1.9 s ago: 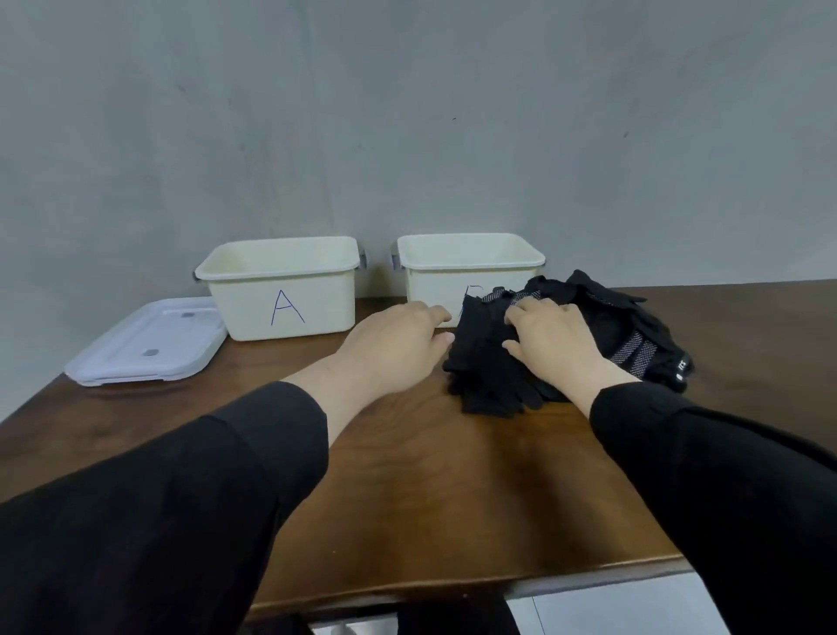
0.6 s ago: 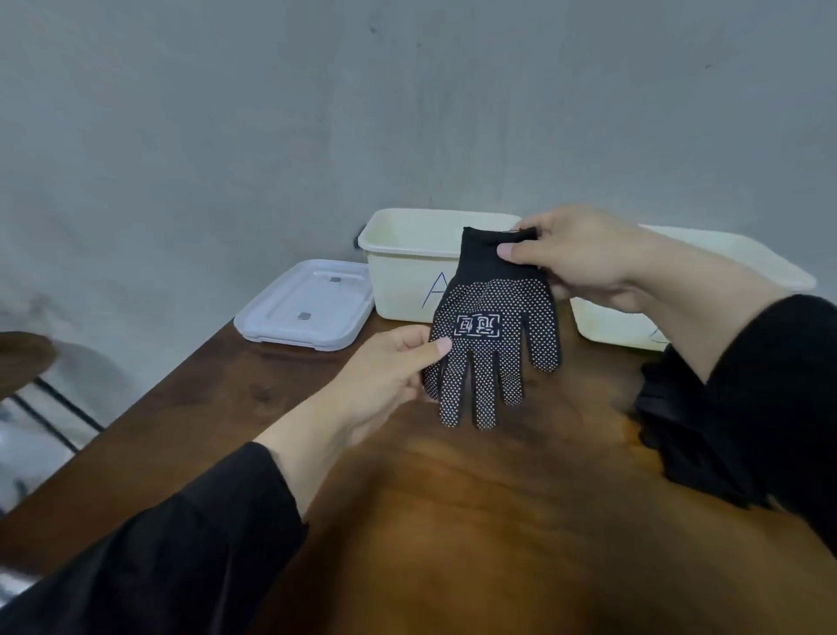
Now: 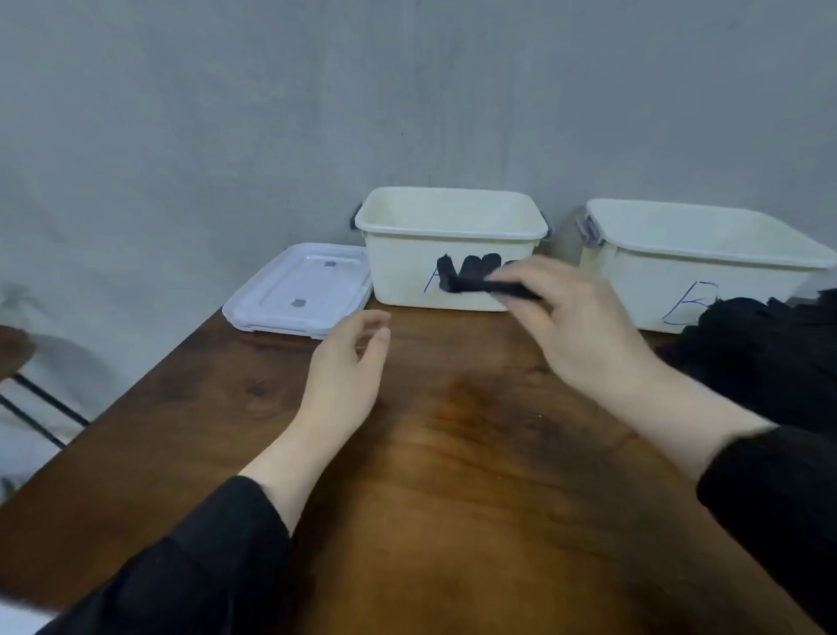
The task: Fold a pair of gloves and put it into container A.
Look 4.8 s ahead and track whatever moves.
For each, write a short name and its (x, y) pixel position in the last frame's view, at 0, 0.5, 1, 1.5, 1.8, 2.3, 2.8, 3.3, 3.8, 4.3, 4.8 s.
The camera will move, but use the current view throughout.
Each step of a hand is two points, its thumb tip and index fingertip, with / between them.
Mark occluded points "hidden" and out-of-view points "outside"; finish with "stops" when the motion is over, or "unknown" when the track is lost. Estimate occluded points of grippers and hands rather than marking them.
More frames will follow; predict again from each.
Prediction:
black dotted-palm glove: (479, 279) (479, 394) (504, 398) (487, 381) stops
black dotted-palm glove: hidden hidden hidden (760, 389) (760, 369) (693, 324) (560, 383) (533, 441) (529, 430) (549, 324) (471, 390)
left hand: (382, 329)/(392, 316) (467, 447)/(468, 431) (520, 406)/(513, 411) (580, 397)/(585, 398) (567, 387)/(573, 391) (562, 363)/(567, 337) (515, 328)/(531, 349) (502, 354)/(508, 374) (471, 349)/(474, 372) (436, 352)/(443, 383) (419, 351)/(424, 368)
right hand: (497, 301)/(486, 292) (494, 438)/(481, 416) (560, 399)/(541, 404) (724, 329)/(701, 302) (740, 306)/(728, 316) (723, 228)/(709, 229) (565, 316)/(559, 311) (554, 462)/(561, 448) (565, 464)/(563, 458) (552, 236)/(548, 251) (466, 442)/(465, 432)

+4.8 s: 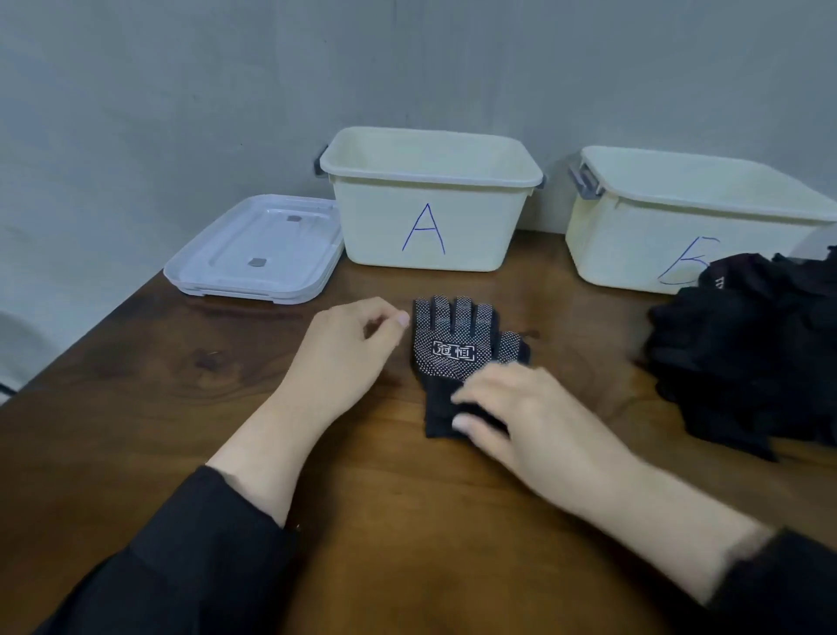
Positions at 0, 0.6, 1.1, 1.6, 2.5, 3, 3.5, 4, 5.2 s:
black dotted-palm glove: (459, 365) (461, 367) (462, 372) (460, 373) (459, 367) (459, 365) (458, 360) (458, 353) (459, 347)
left hand: (400, 315)/(406, 335) (454, 434)/(443, 417) (481, 457)/(475, 406) (461, 395)/(461, 400) (447, 379)/(457, 367) (456, 392)/(457, 353) (441, 367)/(450, 364) (438, 341)/(436, 317) (442, 352)/(448, 333)
right hand: (455, 417)/(453, 405) (488, 454)/(479, 418) (490, 426)/(491, 420) (483, 440)/(475, 392) (487, 371)/(475, 370) (491, 390)/(473, 365) (500, 373)/(480, 369) (488, 341)/(491, 318) (489, 352)/(475, 339)

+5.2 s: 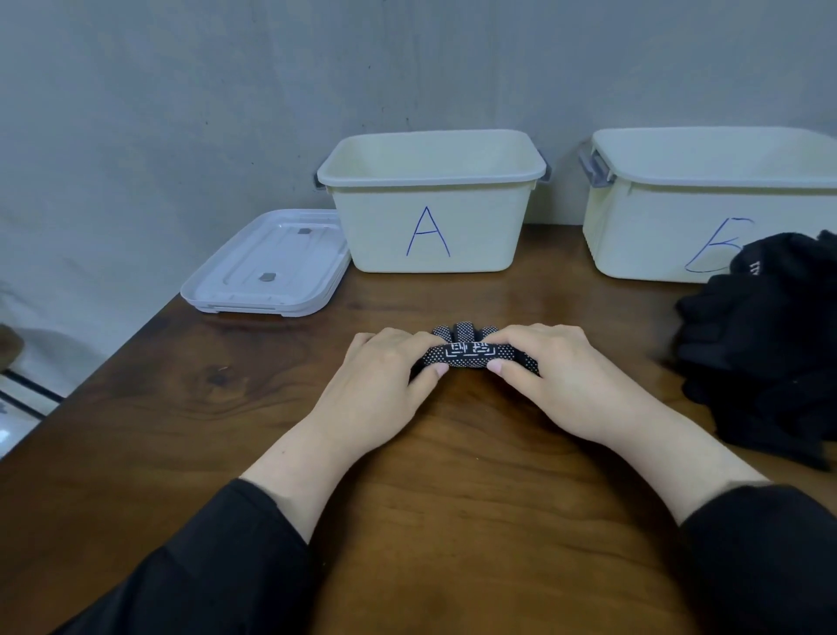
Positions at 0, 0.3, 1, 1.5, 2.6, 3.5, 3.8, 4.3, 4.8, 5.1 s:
black dotted-palm glove: (467, 352) (474, 366) (469, 364) (477, 353) (371, 177) hidden hidden hidden hidden hidden
black dotted-palm glove: (467, 348) (474, 363) (469, 362) (477, 350) (371, 177) hidden hidden hidden hidden hidden
left hand: (443, 360)/(449, 338) (444, 355)/(448, 357) (437, 358)/(445, 341) (376, 301)/(386, 299) (339, 220)/(326, 174) (521, 347)/(539, 319) (578, 358)/(599, 334) (681, 372)/(687, 332) (691, 361)/(697, 334) (679, 326)/(681, 312)
right hand: (491, 357)/(478, 344) (501, 353)/(492, 354) (458, 355)/(454, 341) (461, 354)/(459, 347) (367, 144)/(390, 167) (598, 327)/(583, 319) (682, 336)/(653, 319) outside outside outside

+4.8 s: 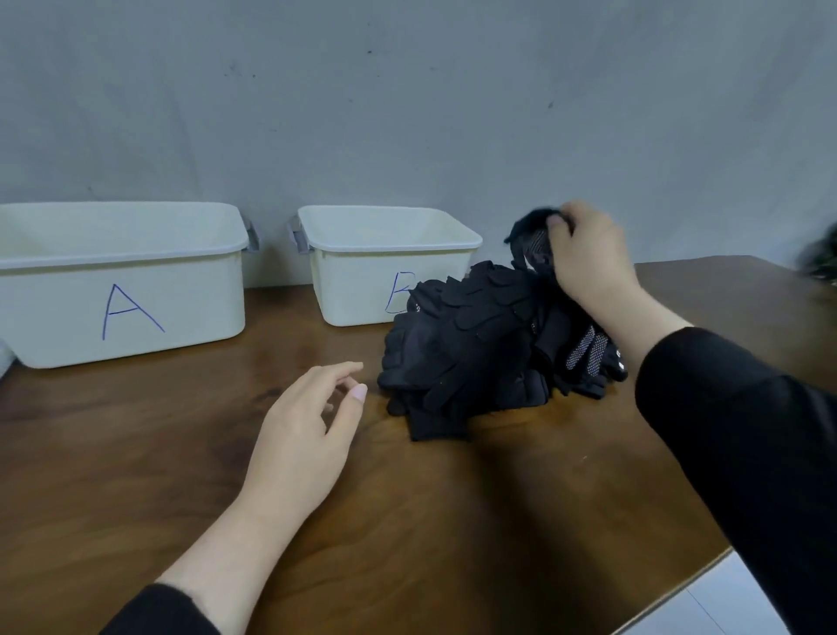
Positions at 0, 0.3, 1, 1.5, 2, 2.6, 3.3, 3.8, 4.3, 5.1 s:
black dotted-palm glove: (539, 249) (489, 257) (247, 422) (205, 436) (220, 442) (211, 447) stops
black dotted-palm glove: (582, 343) (582, 343) (582, 343) (582, 343) (582, 343) (582, 343) (582, 343) (578, 319) (395, 372) (334, 382)
left hand: (359, 387)/(365, 365) (331, 365)/(341, 352) (170, 384)/(199, 377) (59, 408)/(95, 389) (195, 475)/(205, 426) (223, 415)/(226, 392) (374, 398)/(379, 373) (372, 397)/(375, 371) (327, 365)/(349, 357) (287, 366)/(307, 369)
right hand: (553, 219)/(548, 228) (473, 181)/(469, 203) (185, 331)/(242, 352) (248, 500)/(230, 485) (220, 509)/(208, 503) (319, 382)/(298, 385) (559, 309)/(537, 285) (568, 262)/(564, 264) (403, 321)/(398, 325) (335, 305)/(334, 310)

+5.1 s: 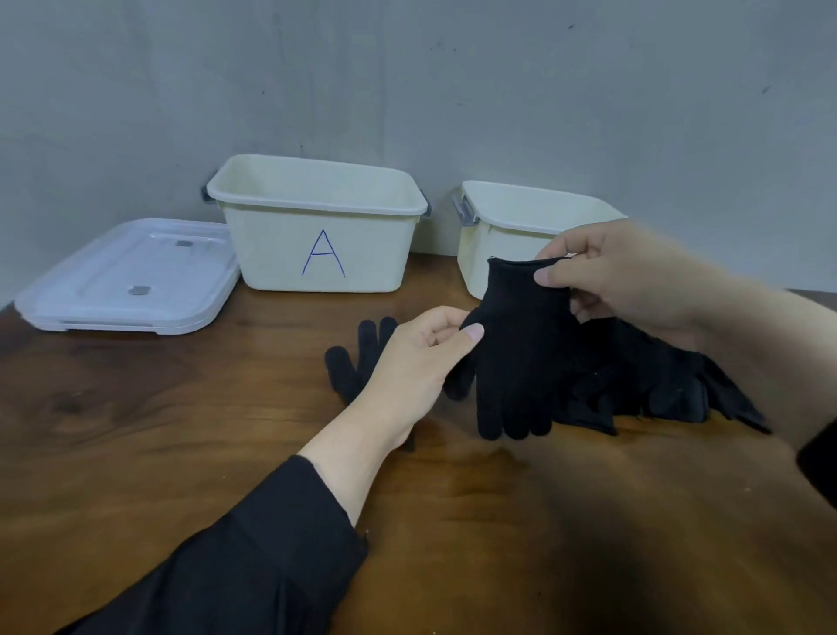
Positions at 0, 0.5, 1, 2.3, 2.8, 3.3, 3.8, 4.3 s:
black dotted-palm glove: (366, 369) (366, 369) (366, 369) (383, 386) (385, 384) (383, 378) stops
black dotted-palm glove: (518, 347) (423, 304) (371, 373) (383, 380) (385, 378) (383, 372) stops
left hand: (476, 324)/(489, 330) (310, 343)/(321, 352) (311, 337)/(322, 344) (371, 439)/(365, 422) (378, 419)/(385, 412) (372, 390)/(380, 374) (355, 386)/(366, 370) (363, 388)/(373, 378)
right hand: (532, 276)/(530, 281) (449, 233)/(446, 250) (389, 411)/(385, 407) (391, 453)/(389, 426) (387, 435)/(388, 413) (399, 393)/(398, 356) (398, 401)/(386, 385) (398, 399)/(385, 377)

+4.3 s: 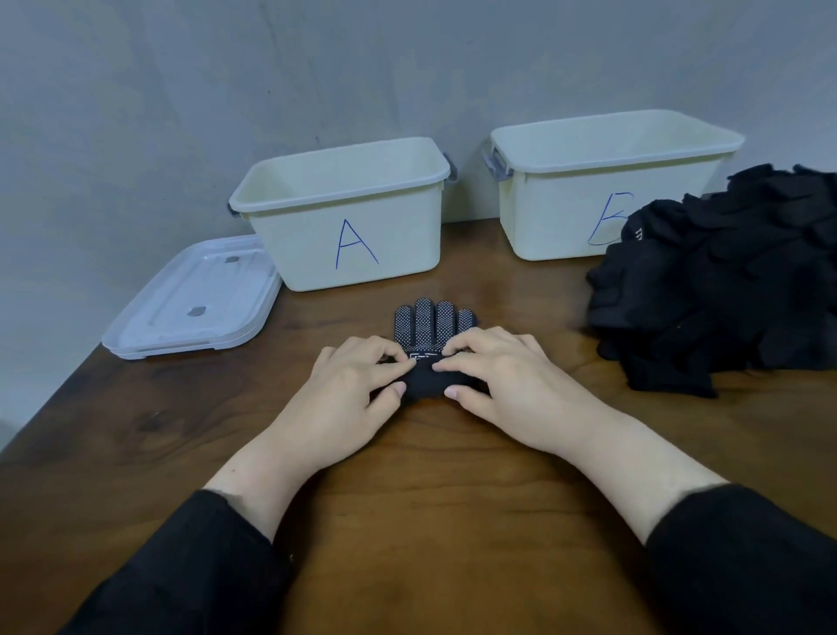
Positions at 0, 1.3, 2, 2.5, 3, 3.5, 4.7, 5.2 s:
black dotted-palm glove: (428, 360) (410, 356) (405, 354) (398, 352) (401, 338) (420, 334) (320, 156) (310, 182)
black dotted-palm glove: (428, 355) (399, 350) (393, 349) (384, 349) (393, 332) (418, 327) (317, 154) (310, 182)
left hand: (404, 379)/(418, 365) (400, 356)/(406, 330) (385, 354)/(401, 321) (390, 349)/(403, 338) (394, 326)/(397, 315) (396, 338)/(404, 314) (274, 192)/(276, 179) (276, 184)/(283, 183)
right hand: (444, 386)/(429, 363) (449, 349)/(442, 349) (444, 362)/(429, 334) (440, 351)/(429, 340) (432, 332)/(422, 332) (422, 351)/(411, 338) (363, 182)/(364, 182) (354, 144)/(372, 164)

